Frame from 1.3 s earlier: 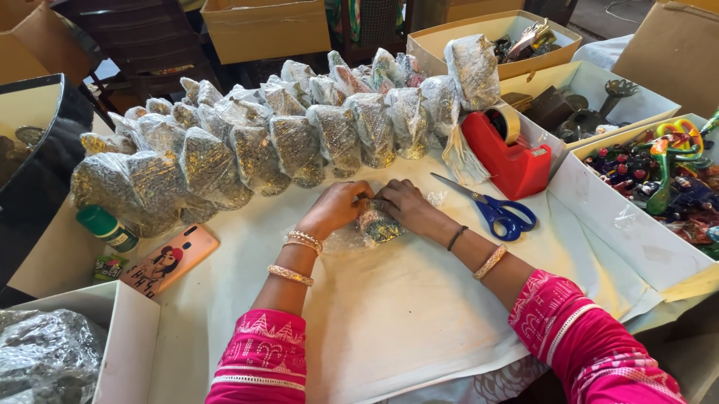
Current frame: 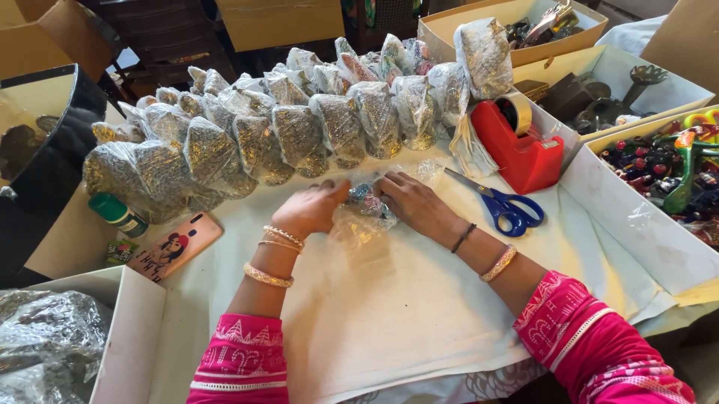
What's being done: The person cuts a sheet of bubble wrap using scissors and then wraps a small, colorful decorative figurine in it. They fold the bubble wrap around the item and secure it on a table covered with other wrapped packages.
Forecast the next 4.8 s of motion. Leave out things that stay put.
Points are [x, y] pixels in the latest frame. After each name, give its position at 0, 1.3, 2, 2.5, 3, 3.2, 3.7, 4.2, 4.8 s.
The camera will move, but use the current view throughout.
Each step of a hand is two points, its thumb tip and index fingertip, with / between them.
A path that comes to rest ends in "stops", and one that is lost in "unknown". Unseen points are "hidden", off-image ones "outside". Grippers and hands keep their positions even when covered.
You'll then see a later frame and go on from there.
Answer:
small colorful figurine: [365, 201] [372, 204] [365, 200] [367, 192] [366, 195] [365, 197] [361, 211] [360, 215] [358, 216]
clear bubble wrap sheet: [363, 217] [367, 215] [363, 203] [367, 197] [369, 197] [368, 198] [367, 203] [361, 205] [352, 202]
left hand: [331, 226]/[345, 191] [349, 237]/[368, 200] [370, 197]/[370, 170] [372, 197]/[360, 158] [369, 195]/[362, 162] [368, 191]/[362, 162] [369, 192]/[360, 160] [359, 191]/[351, 165] [340, 174]/[326, 164]
right hand: [384, 202]/[381, 194] [386, 219]/[384, 191] [381, 218]/[382, 204] [384, 201]/[389, 195] [379, 200]/[386, 185] [376, 206]/[382, 180] [384, 202]/[386, 185] [385, 204]/[370, 194] [385, 203]/[366, 197]

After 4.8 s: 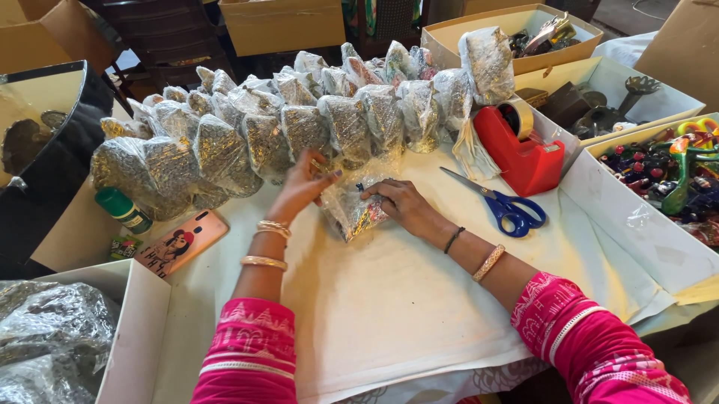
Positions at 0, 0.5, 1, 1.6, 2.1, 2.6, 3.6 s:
small colorful figurine: [357, 215] [360, 213] [361, 213] [356, 213] [363, 215] [388, 198] [387, 209]
clear bubble wrap sheet: [352, 202] [361, 204] [362, 205] [352, 204] [364, 211] [383, 193] [379, 204]
left hand: [340, 175]/[327, 165] [370, 180]/[370, 166] [358, 166]/[366, 158] [353, 168]/[355, 161] [375, 205]/[374, 191] [375, 212]/[380, 193] [383, 222]/[386, 200]
right hand: [384, 203]/[366, 197] [383, 199]/[375, 192] [382, 197]/[371, 177] [380, 203]/[375, 193] [384, 195]/[382, 191] [414, 164]/[416, 156] [385, 173]/[388, 168]

